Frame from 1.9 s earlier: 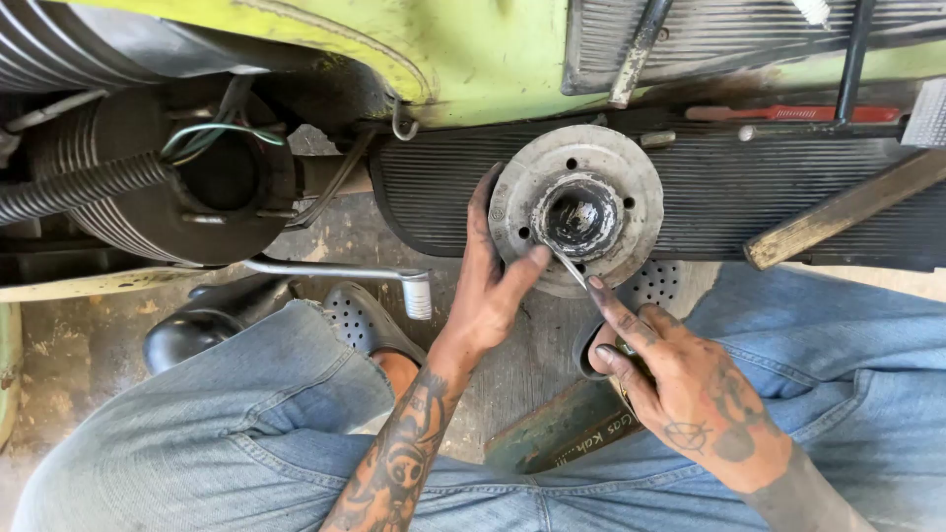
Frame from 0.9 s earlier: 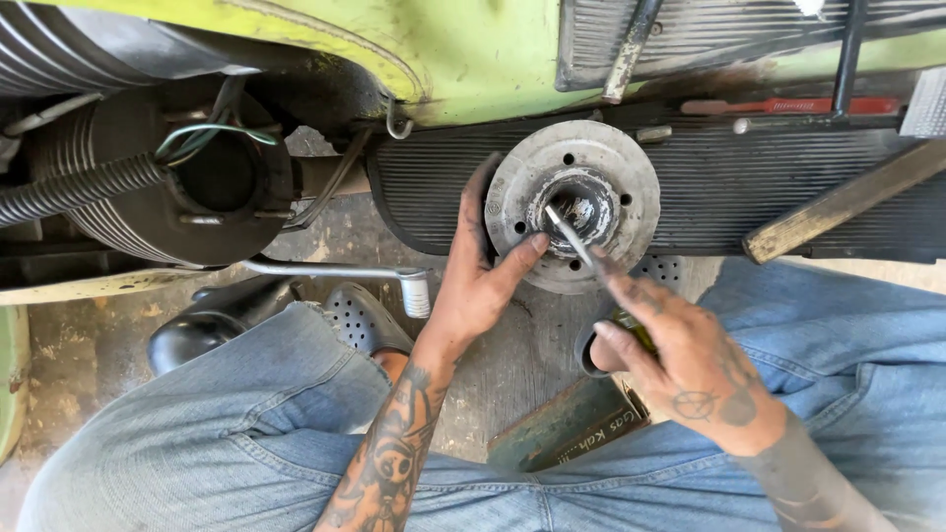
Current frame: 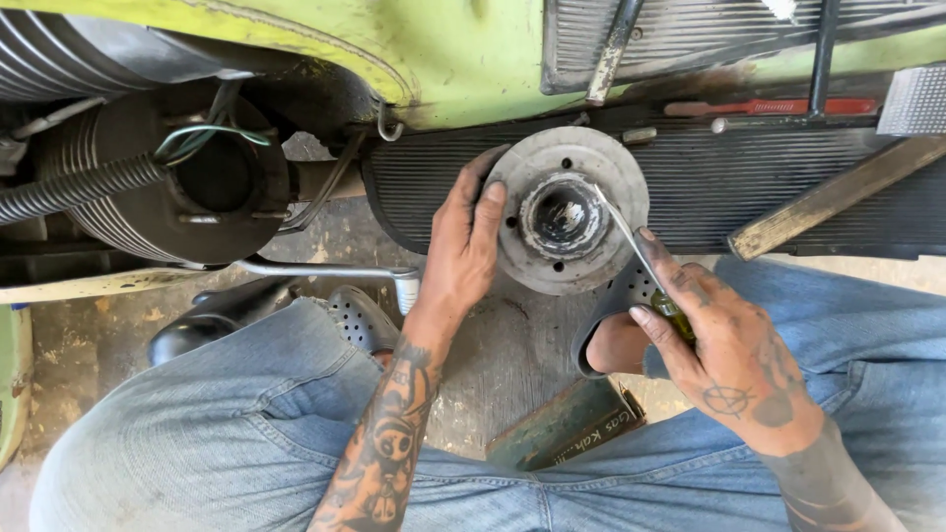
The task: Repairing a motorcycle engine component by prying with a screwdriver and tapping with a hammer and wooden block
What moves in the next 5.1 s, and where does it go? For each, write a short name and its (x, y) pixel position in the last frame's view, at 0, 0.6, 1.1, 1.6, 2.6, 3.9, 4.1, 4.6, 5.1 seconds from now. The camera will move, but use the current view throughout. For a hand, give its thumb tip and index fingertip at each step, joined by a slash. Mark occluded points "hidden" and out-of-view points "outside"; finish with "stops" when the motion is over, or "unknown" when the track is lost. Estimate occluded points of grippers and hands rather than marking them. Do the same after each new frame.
flathead screwdriver with yellow-green handle: (649, 269) (643, 267) (621, 260) (608, 252) (605, 263) (608, 258) (612, 250) (604, 292) (599, 296)
left hand: (499, 190)/(499, 153) (534, 226)/(500, 146) (533, 220)/(495, 147) (558, 220)/(494, 145) (560, 228)/(495, 159) (558, 219)/(497, 171) (550, 233)/(487, 181) (548, 256)/(489, 163) (552, 251)/(487, 168)
right hand: (641, 318)/(642, 235) (636, 314)/(635, 234) (624, 290)/(612, 224) (607, 281)/(593, 210) (609, 288)/(587, 219) (612, 278)/(584, 216) (612, 273)/(593, 208) (624, 339)/(607, 279) (608, 344)/(582, 275)

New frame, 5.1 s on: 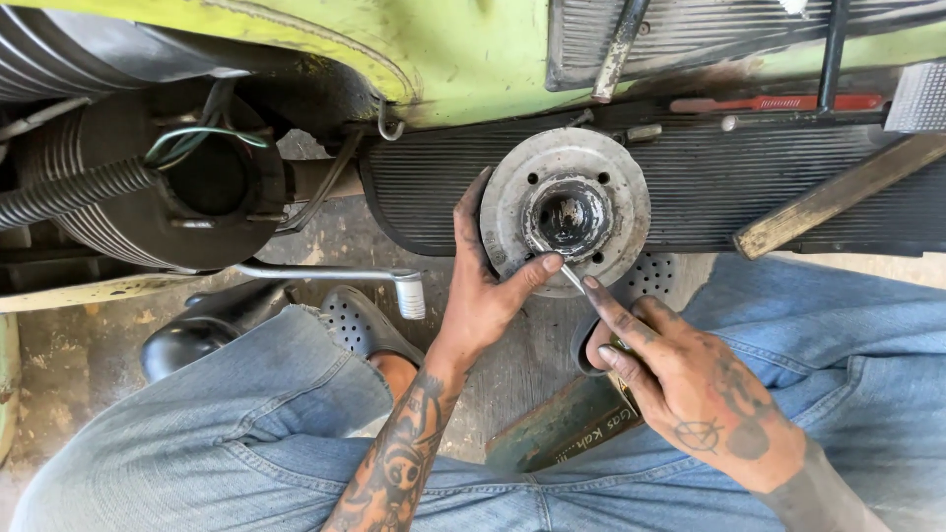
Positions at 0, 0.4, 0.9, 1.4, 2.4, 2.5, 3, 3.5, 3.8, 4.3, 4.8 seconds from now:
flathead screwdriver with yellow-green handle: (603, 307) (592, 305) (588, 300) (586, 299) (585, 301) (584, 301) (582, 300) (578, 298) (574, 284) (585, 303) (579, 294)
left hand: (556, 263)/(489, 178) (549, 254)/(488, 180) (545, 254)/(487, 181) (547, 254)/(484, 173) (546, 253)/(488, 174) (544, 251)/(489, 177) (545, 258)/(488, 180) (542, 248)/(487, 177) (539, 237)/(487, 181) (546, 257)/(479, 179) (539, 250)/(484, 175)
right hand: (612, 356)/(586, 287) (605, 351)/(580, 274) (591, 350)/(573, 272) (586, 352)/(574, 275) (591, 353)/(575, 276) (589, 351)/(571, 276) (591, 345)/(573, 270) (582, 346)/(568, 271) (575, 334)/(562, 256) (591, 355)/(573, 273) (585, 347)/(567, 267)

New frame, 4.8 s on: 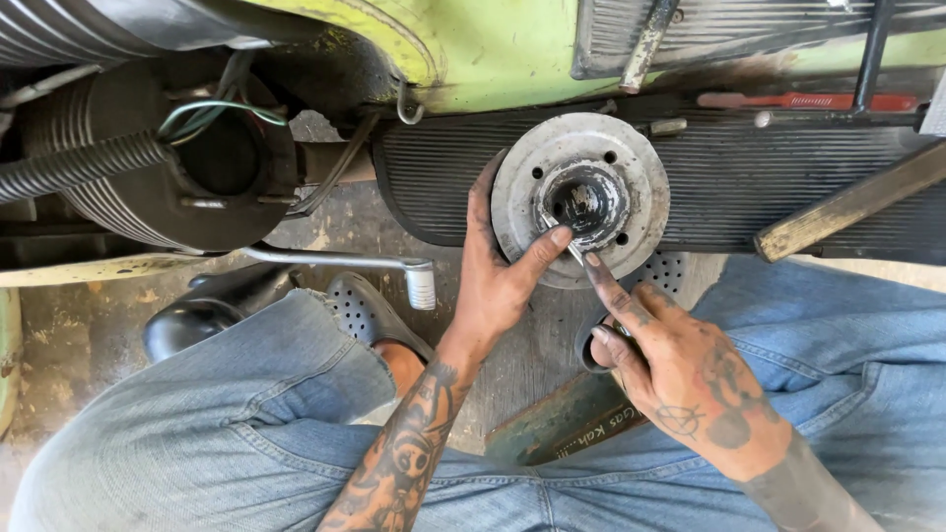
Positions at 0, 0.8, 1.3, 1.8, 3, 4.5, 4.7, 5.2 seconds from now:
flathead screwdriver with yellow-green handle: (600, 287) (594, 280) (603, 298) (592, 294) (595, 297) (589, 298) (592, 298) (581, 288)
left hand: (562, 239)/(507, 161) (559, 231)/(504, 176) (569, 251)/(494, 186) (558, 247)/(498, 176) (557, 250)/(493, 177) (553, 250)/(498, 180) stops
right hand: (604, 341)/(589, 258) (590, 328)/(583, 248) (599, 352)/(593, 268) (592, 341)/(581, 264) (595, 350)/(585, 267) (592, 346)/(580, 270) (592, 350)/(584, 270) (584, 337)/(572, 260)

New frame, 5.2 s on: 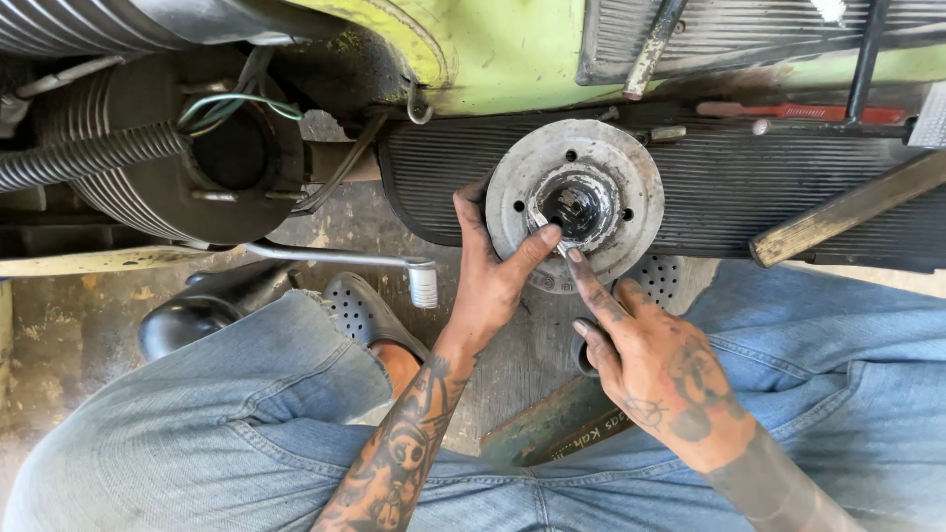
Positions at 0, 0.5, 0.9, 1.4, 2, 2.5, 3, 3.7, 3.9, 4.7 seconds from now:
round grey metal cylinder head: (575, 204) (575, 205) (583, 202) (594, 215) (582, 204) (573, 203) stops
flathead screwdriver with yellow-green handle: (582, 282) (592, 288) (619, 274) (635, 284) (614, 298) (602, 292) (587, 276) (600, 291) (595, 282) (587, 272)
left hand: (550, 235)/(502, 183) (556, 243)/(502, 184) (553, 228)/(505, 183) (558, 210)/(503, 148) (522, 212)/(512, 159) (566, 253)/(495, 167) (557, 230)/(499, 164) (567, 251)/(503, 160) (560, 236)/(503, 163) (553, 224)/(499, 168)
right hand: (585, 331)/(574, 255) (592, 336)/(582, 259) (611, 323)/(607, 241) (628, 328)/(625, 251) (614, 339)/(597, 263) (608, 345)/(589, 268) (587, 319)/(577, 245) (604, 342)/(587, 263) (603, 332)/(585, 256) (587, 318)/(577, 245)

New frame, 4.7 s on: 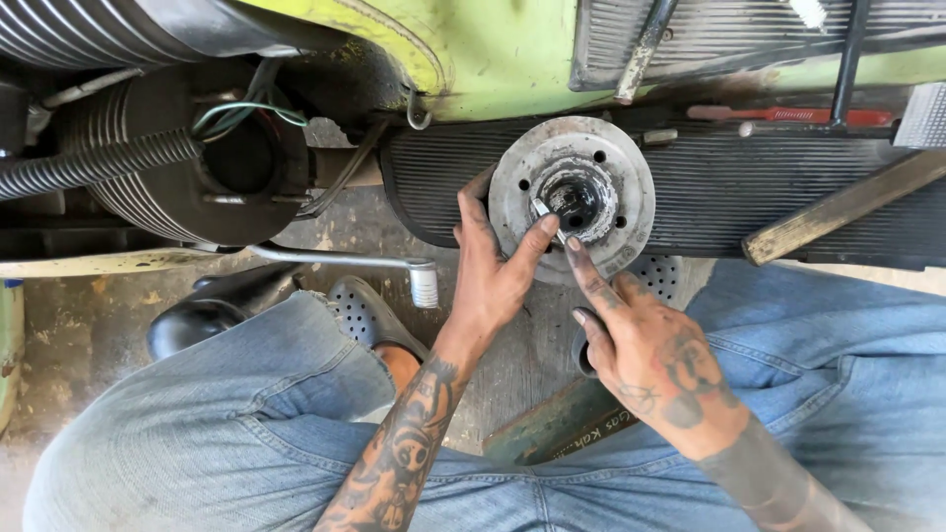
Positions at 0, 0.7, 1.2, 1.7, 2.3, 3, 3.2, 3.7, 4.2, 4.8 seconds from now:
flathead screwdriver with yellow-green handle: (585, 273) (599, 288) (592, 275) (603, 295) (592, 280) (604, 303) (602, 302) (591, 292) (586, 275) (596, 290)
left hand: (551, 227)/(498, 172) (557, 233)/(488, 158) (556, 230)/(506, 158) (569, 257)/(510, 159) (556, 233)/(498, 165) (505, 187)/(513, 158) (524, 212)/(512, 153) (563, 252)/(511, 154) (557, 229)/(513, 156) (567, 250)/(512, 158)
right hand: (586, 319)/(575, 246) (599, 339)/(587, 257) (606, 321)/(580, 245) (621, 347)/(594, 268) (605, 333)/(581, 252) (628, 364)/(595, 278) (627, 356)/(594, 272) (608, 342)/(582, 265) (587, 321)/(575, 247) (599, 341)/(589, 263)

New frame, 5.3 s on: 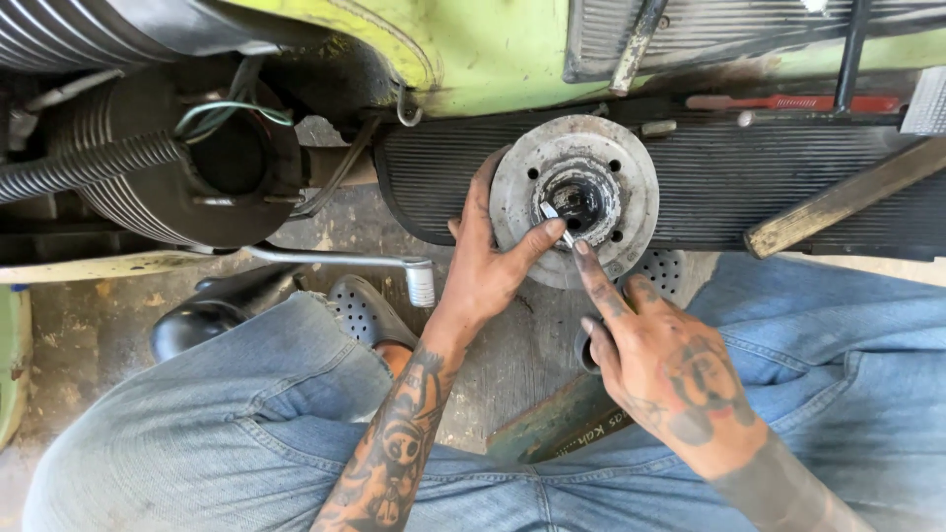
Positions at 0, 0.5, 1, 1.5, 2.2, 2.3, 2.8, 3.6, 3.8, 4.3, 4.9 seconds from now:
flathead screwdriver with yellow-green handle: (591, 276) (601, 296) (591, 291) (600, 295) (601, 295) (599, 295) (592, 284) (591, 283) (589, 280) (595, 287) (596, 289)
left hand: (557, 230)/(503, 160) (563, 245)/(510, 155) (556, 231)/(506, 155) (561, 241)/(507, 158) (566, 244)/(509, 162) (569, 250)/(512, 164) (560, 229)/(509, 163) stops
right hand: (597, 325)/(583, 243) (616, 360)/(589, 276) (594, 346)/(580, 258) (614, 356)/(587, 269) (614, 358)/(587, 274) (611, 356)/(584, 271) (598, 342)/(583, 256) (599, 345)/(581, 267) (593, 339)/(580, 264) (598, 346)/(581, 270) (605, 347)/(585, 276)

